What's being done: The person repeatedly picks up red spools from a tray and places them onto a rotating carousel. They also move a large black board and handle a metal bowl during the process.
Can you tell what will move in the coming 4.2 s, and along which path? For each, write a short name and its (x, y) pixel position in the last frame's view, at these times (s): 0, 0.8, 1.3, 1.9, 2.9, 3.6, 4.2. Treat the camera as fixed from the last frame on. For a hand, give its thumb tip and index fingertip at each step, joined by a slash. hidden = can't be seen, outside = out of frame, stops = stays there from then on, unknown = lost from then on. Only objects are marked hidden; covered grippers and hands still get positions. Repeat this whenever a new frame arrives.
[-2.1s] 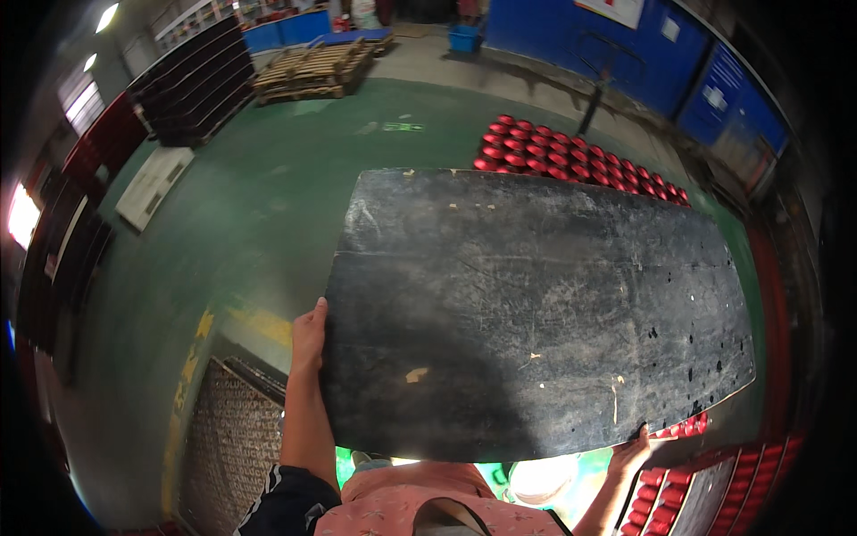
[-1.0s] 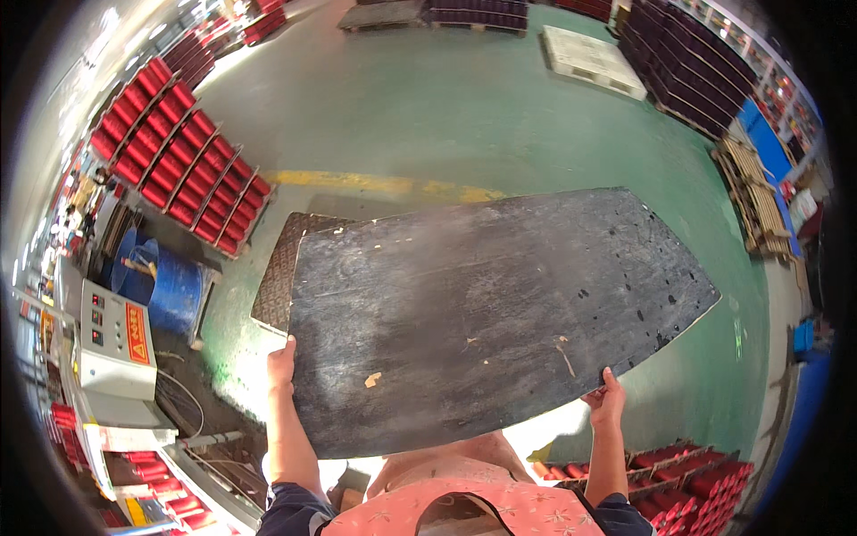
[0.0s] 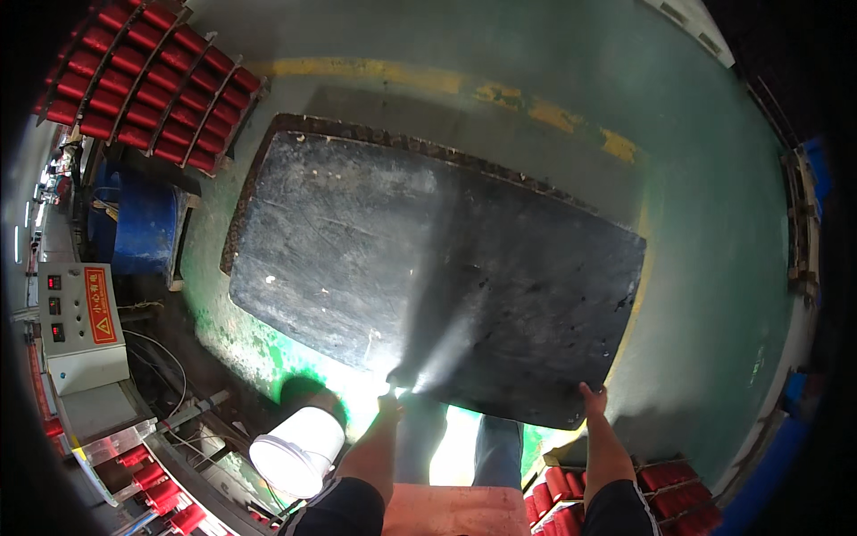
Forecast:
large black board: (435, 268) (436, 263) (476, 270) hidden hidden hidden hidden
red metal bottle: hidden hidden hidden outside outside (221, 506) (201, 515)
left hand: (390, 375)/(393, 391) (357, 344)/(360, 357) (485, 352)/(485, 337) outside outside outside/(257, 535) (238, 532)/(237, 522)
right hand: (579, 384)/(594, 383) (558, 377)/(559, 378) (533, 449)/(550, 445) outside outside (222, 503)/(235, 507) (209, 506)/(217, 523)

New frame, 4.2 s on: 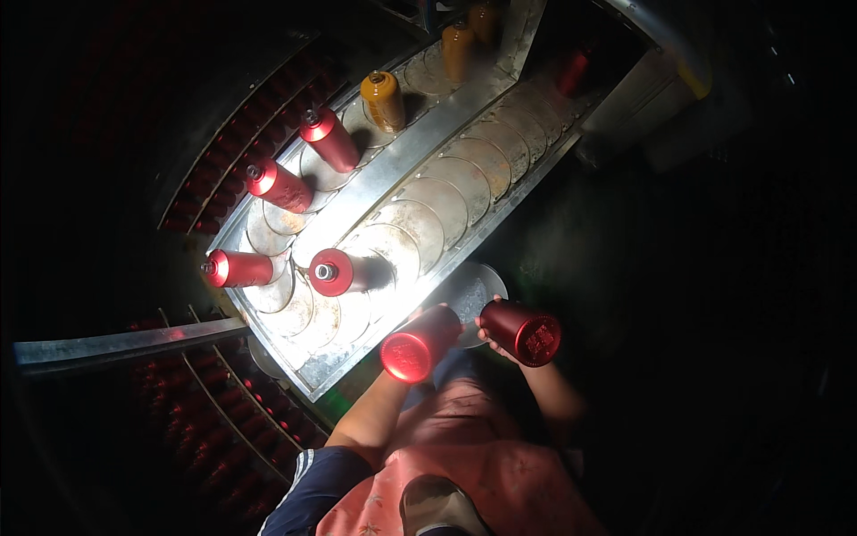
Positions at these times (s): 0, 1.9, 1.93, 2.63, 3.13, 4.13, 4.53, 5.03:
red metal bottle: hidden (285, 527) (284, 527) (294, 515) (381, 466) (415, 367) (329, 367) (335, 300)
red metal bottle: hidden (240, 462) (239, 460) (291, 456) (470, 380) (548, 247) (523, 137) (528, 114)
left hand: (451, 330)/(458, 317) (299, 505)/(286, 509) (301, 505)/(287, 509) (313, 504)/(298, 498) (362, 408)/(384, 387) (402, 321)/(423, 322) (334, 367)/(316, 342) (391, 310)/(380, 287)
right hand: (504, 298)/(484, 318) (254, 469)/(240, 474) (254, 469)/(240, 474) (290, 454)/(275, 440) (484, 349)/(467, 340) (582, 209)/(568, 194) (514, 135)/(513, 109) (549, 131)/(548, 106)

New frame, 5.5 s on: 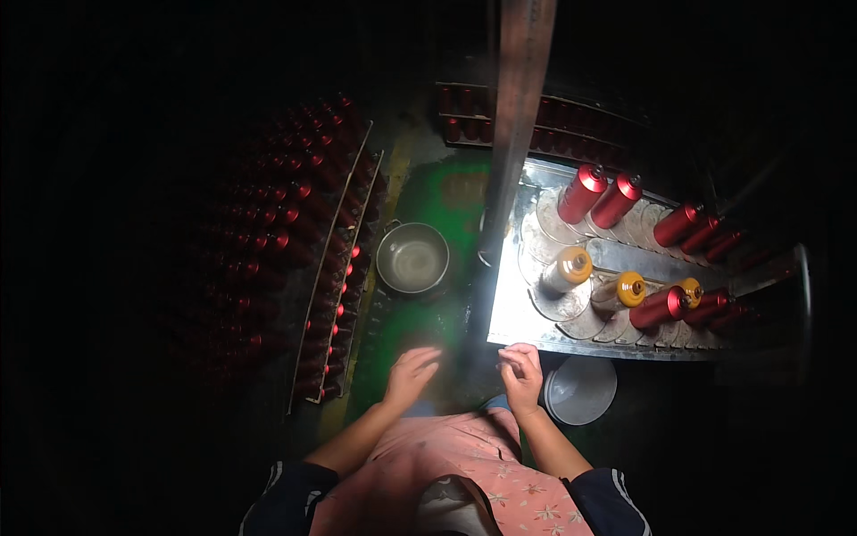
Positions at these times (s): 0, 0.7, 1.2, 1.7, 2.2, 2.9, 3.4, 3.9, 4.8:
red metal bottle: hidden (259, 345) (270, 348) (405, 381) (563, 378) (625, 349) (597, 361) (647, 333) (687, 302)
red metal bottle: hidden (277, 242) (292, 255) (521, 397) (604, 413) (642, 400) (659, 418) (728, 311) hidden
left hand: (433, 366)/(435, 350) (270, 346)/(259, 335) (275, 352)/(265, 339) (389, 366)/(404, 341) (592, 346)/(596, 368) (645, 359)/(643, 363) (625, 371)/(623, 373) (655, 324)/(665, 307) (514, 374)/(519, 369)
right hand: (503, 363)/(502, 352) (281, 264)/(265, 246) (299, 271)/(284, 256) (560, 394)/(563, 367) (619, 401)/(611, 392) (650, 375)/(651, 369) (673, 403)/(669, 387) (730, 310)/(742, 300) (618, 382)/(622, 372)

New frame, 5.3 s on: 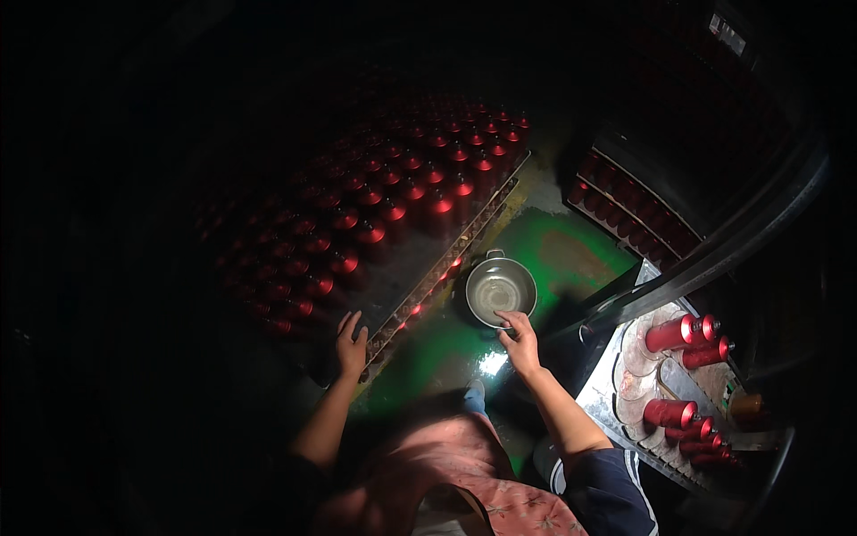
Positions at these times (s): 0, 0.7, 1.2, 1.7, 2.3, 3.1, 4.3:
red metal bottle: hidden (342, 259) (390, 305) (566, 461) (633, 460) (649, 442) hidden
red metal bottle: (441, 208) (431, 187) (499, 290) (619, 493) (644, 498) (715, 463) hidden
left hand: (369, 329)/(363, 312) (360, 265)/(354, 247) (393, 315)/(393, 296) (583, 436)/(596, 423) (637, 474)/(639, 472) (672, 411)/(660, 417) (405, 380)/(404, 370)
right hand: (499, 335)/(498, 313) (427, 217)/(419, 197) (507, 311)/(519, 287) (640, 491)/(639, 473) (635, 479)/(628, 477) (712, 467)/(719, 462) (568, 420)/(572, 407)

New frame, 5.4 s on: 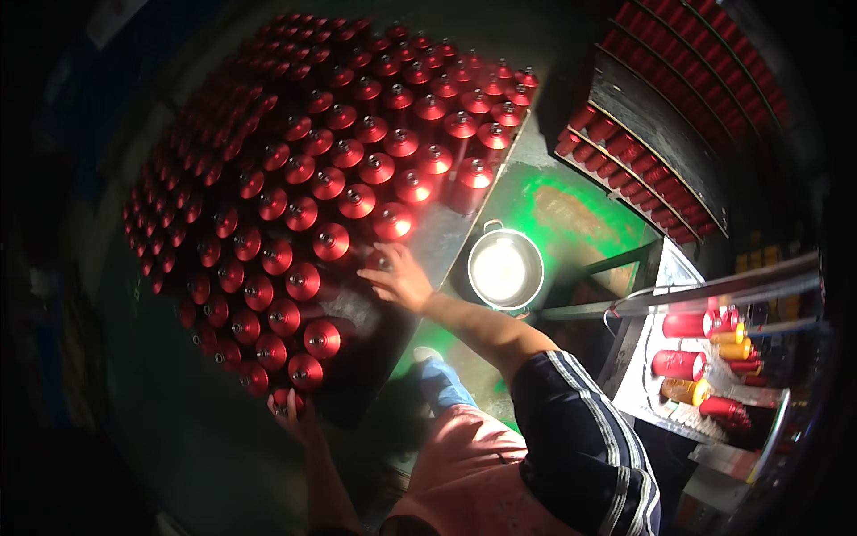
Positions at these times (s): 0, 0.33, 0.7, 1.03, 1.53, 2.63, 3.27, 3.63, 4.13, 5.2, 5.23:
red metal bottle: (285, 403) (357, 412) (525, 430) (559, 442) (586, 417) (672, 356) (699, 293) (679, 277) (655, 335) stops
red metal bottle: (380, 265) (572, 411) (676, 494) (674, 477) (686, 463) (738, 400) (760, 404) (760, 404) hidden hidden hidden
left hand: (307, 399)/(292, 391) (384, 450)/(380, 435) (582, 465)/(599, 448) (650, 436)/(641, 436) (663, 440)/(662, 440) (751, 373)/(745, 342) (729, 313)/(738, 302) (713, 294)/(723, 284) (670, 392)/(671, 381) (346, 360)/(328, 338) (350, 359)/(331, 336)
right hand: (383, 292)/(364, 273) (534, 388)/(541, 361) (650, 469)/(654, 450) (647, 457)/(640, 448) (653, 448)/(655, 440) (726, 388)/(734, 385) (684, 465)/(687, 462) (665, 464)/(670, 461) (665, 410)/(672, 397) (430, 299)/(417, 269) (420, 287)/(405, 256)

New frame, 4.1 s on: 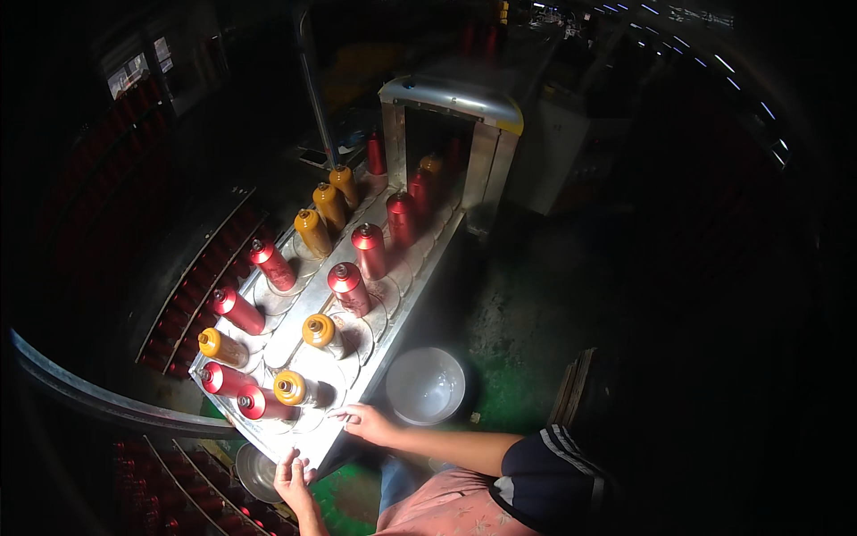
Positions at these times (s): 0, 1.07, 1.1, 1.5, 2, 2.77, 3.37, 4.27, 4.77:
red metal bottle: hidden outside outside outside outside (376, 503) (375, 402) (362, 388) (320, 446)
red metal bottle: hidden outside outside outside outside (439, 438) (459, 376) (473, 347) (454, 304)
left hand: (294, 461)/(289, 449) outside outside outside outside (337, 477)/(360, 458) (409, 382)/(410, 375) (368, 354)/(392, 363) (304, 386)/(337, 379)
right hand: (346, 429)/(331, 415) outside outside outside outside (449, 405)/(431, 406) (448, 354)/(430, 366) (470, 322)/(456, 334) (471, 286)/(466, 264)

